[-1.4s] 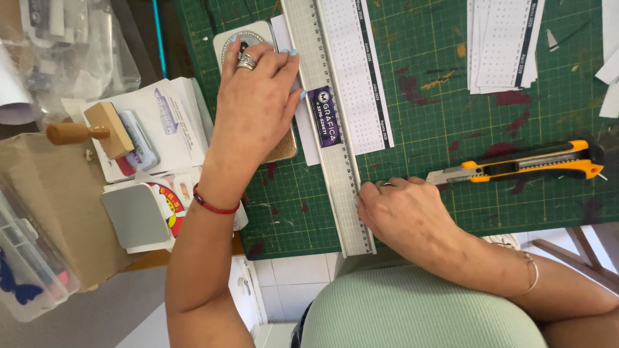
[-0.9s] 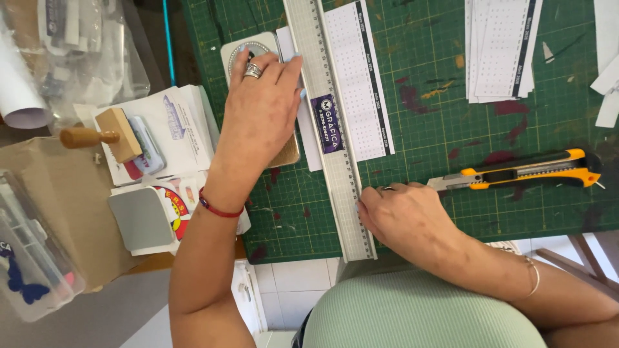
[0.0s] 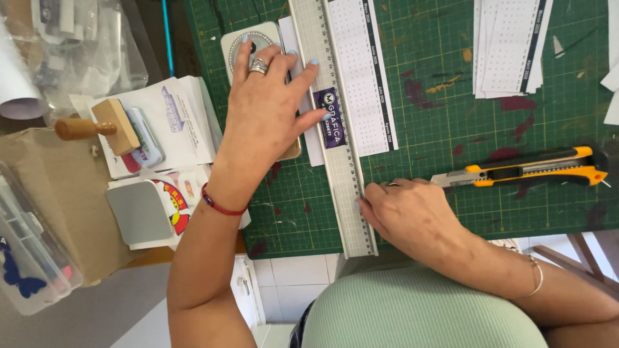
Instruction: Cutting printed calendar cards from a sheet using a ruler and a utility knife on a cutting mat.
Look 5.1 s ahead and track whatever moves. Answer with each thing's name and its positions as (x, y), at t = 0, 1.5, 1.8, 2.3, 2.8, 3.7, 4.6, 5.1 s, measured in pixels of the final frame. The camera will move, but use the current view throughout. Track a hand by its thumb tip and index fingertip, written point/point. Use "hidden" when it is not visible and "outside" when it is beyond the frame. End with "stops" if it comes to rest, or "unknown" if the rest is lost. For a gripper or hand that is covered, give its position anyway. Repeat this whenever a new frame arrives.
yellow and black utility knife: (524, 169) (504, 175) (410, 60) (355, 49) (349, 52) (362, 131) (399, 224) (347, 55)
left hand: (322, 114)/(312, 66) (340, 142)/(323, 63) (348, 156)/(327, 56) (349, 157)/(331, 51) (349, 154)/(331, 51) (351, 145)/(336, 50) (349, 155)/(331, 52) (350, 155)/(332, 52)
right hand: (361, 203)/(385, 210) (503, 197)/(501, 161) (413, 92)/(419, 30) (365, 58)/(351, 10) (359, 79)/(339, 30) (373, 164)/(361, 118) (415, 260)/(398, 206) (357, 75)/(347, 26)

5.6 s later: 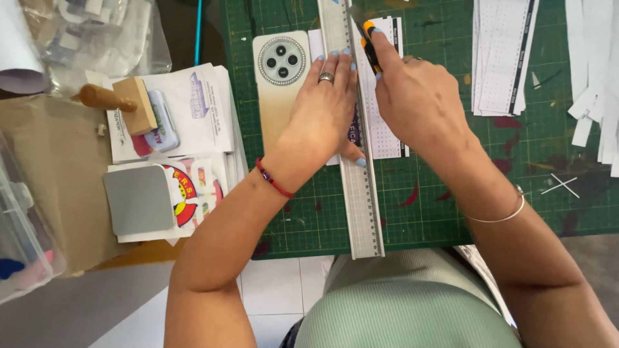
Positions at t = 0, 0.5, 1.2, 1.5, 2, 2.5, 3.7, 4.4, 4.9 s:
yellow and black utility knife: (377, 60) (376, 59) (378, 117) (385, 146) (401, 214) (454, 212) (465, 180) stops
printed calendar cards with black stripe: (379, 111) (379, 111) (379, 111) (379, 111) (379, 111) (379, 111) (387, 93) (389, 98) (386, 103)
right hand: (385, 78)/(379, 34) (383, 77)/(380, 34) (384, 144)/(378, 98) (391, 178)/(383, 131) (410, 249)/(398, 199) (471, 232)/(463, 201) (381, 55)/(373, 38) (385, 68)/(375, 29) (385, 69)/(375, 32)

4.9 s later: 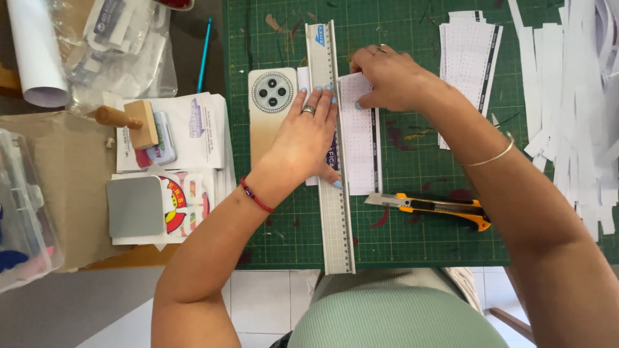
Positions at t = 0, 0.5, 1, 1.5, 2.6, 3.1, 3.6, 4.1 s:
metal ruler with purple sticker: (330, 147) (331, 145) (328, 145) (328, 146) (327, 144) (330, 143) (333, 145) (386, 142)
printed calendar cards with black stripe: (361, 133) (376, 110) (477, 76) (469, 90) stops
left hand: (337, 182)/(334, 101) (340, 183)/(335, 100) (337, 183)/(335, 100) (336, 182)/(334, 101) (335, 177)/(334, 99) (324, 114)/(329, 104) (300, 142)/(303, 137) (300, 145)/(303, 139)
right hand: (363, 104)/(356, 72) (382, 78)/(379, 45) (493, 36)/(493, 38) unknown

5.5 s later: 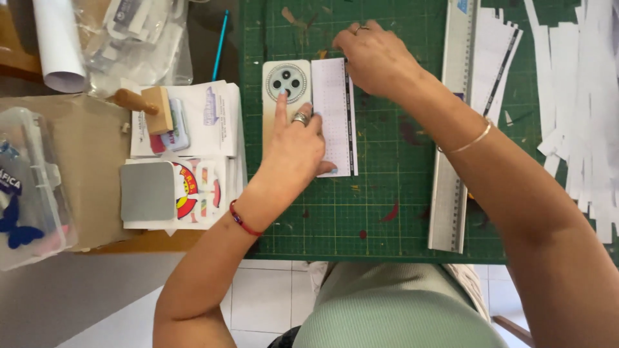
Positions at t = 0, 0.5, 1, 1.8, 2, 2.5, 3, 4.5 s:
printed calendar cards with black stripe: (336, 117) (335, 121) (333, 112) (395, 101) stops
left hand: (334, 168)/(315, 133) (335, 168)/(315, 137) (335, 166)/(314, 136) (365, 153)/(361, 115) (368, 152)/(366, 113) (379, 162)/(378, 118) (377, 161)/(377, 119) (366, 170)/(369, 139)
right hand: (360, 56)/(340, 46) (325, 60)/(335, 58) (338, 56)/(340, 62) (403, 45)/(402, 52) (403, 46)/(409, 57) (402, 49)/(413, 62) (437, 54)/(428, 60) (447, 148)/(430, 138)

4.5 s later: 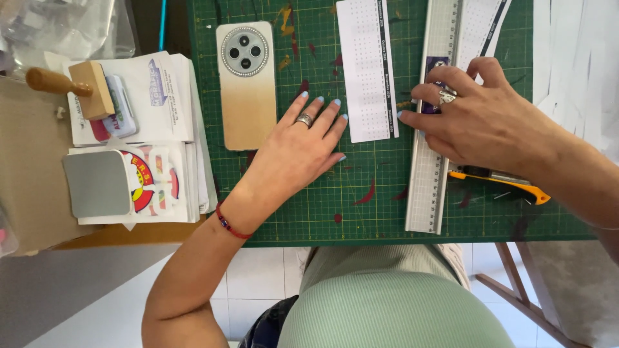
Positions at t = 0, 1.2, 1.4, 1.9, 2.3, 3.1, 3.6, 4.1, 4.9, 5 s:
metal ruler with purple sticker: (436, 91) (436, 91) (437, 88) (440, 81) (358, 87) (344, 62) (344, 70) (334, 71) stops
left hand: (340, 153)/(342, 118) (338, 150)/(343, 115) (340, 141)/(343, 108) (346, 112)/(345, 76) outside/(323, 22) outside/(301, 2) outside/(305, 15) outside/(298, 17) outside/(304, 17) outside/(304, 17)
right hand: (427, 127)/(410, 116) (458, 143)/(482, 154) (449, 140)/(469, 156) (464, 131)/(472, 152) (390, 145)/(400, 159) (383, 174)/(388, 177) (379, 167)/(391, 187) (368, 165)/(377, 187) stops

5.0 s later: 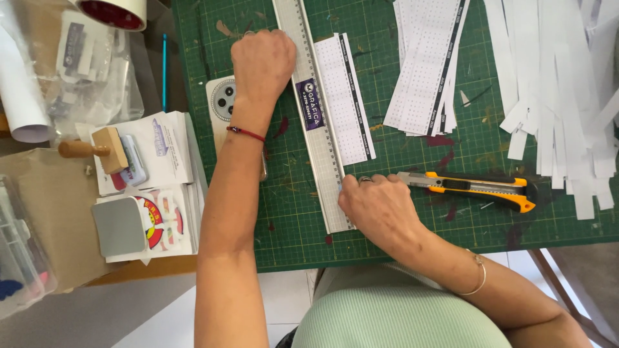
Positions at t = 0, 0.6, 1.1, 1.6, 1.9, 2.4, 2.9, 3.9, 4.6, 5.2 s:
yellow and black utility knife: (471, 187) (471, 187) (471, 187) (471, 187) (471, 187) (471, 187) (471, 187) (471, 187) (471, 187) (438, 191)
left hand: (273, 43)/(276, 62) (266, 52)/(277, 63) (268, 50)/(278, 63) (270, 47)/(275, 57) (269, 46)/(275, 55) (271, 44)/(274, 54) (271, 42)/(274, 50) (281, 41)/(274, 55) (323, 121)/(305, 68) (331, 156)/(307, 79)
right hand: (351, 185)/(361, 205) (353, 185)/(362, 205) (352, 183)/(363, 205) (344, 191)/(364, 207) (354, 188)/(363, 210) (353, 190)/(362, 212) (355, 190)/(362, 211) (350, 190)/(362, 208) (349, 202)/(369, 205) (453, 204)/(449, 170)

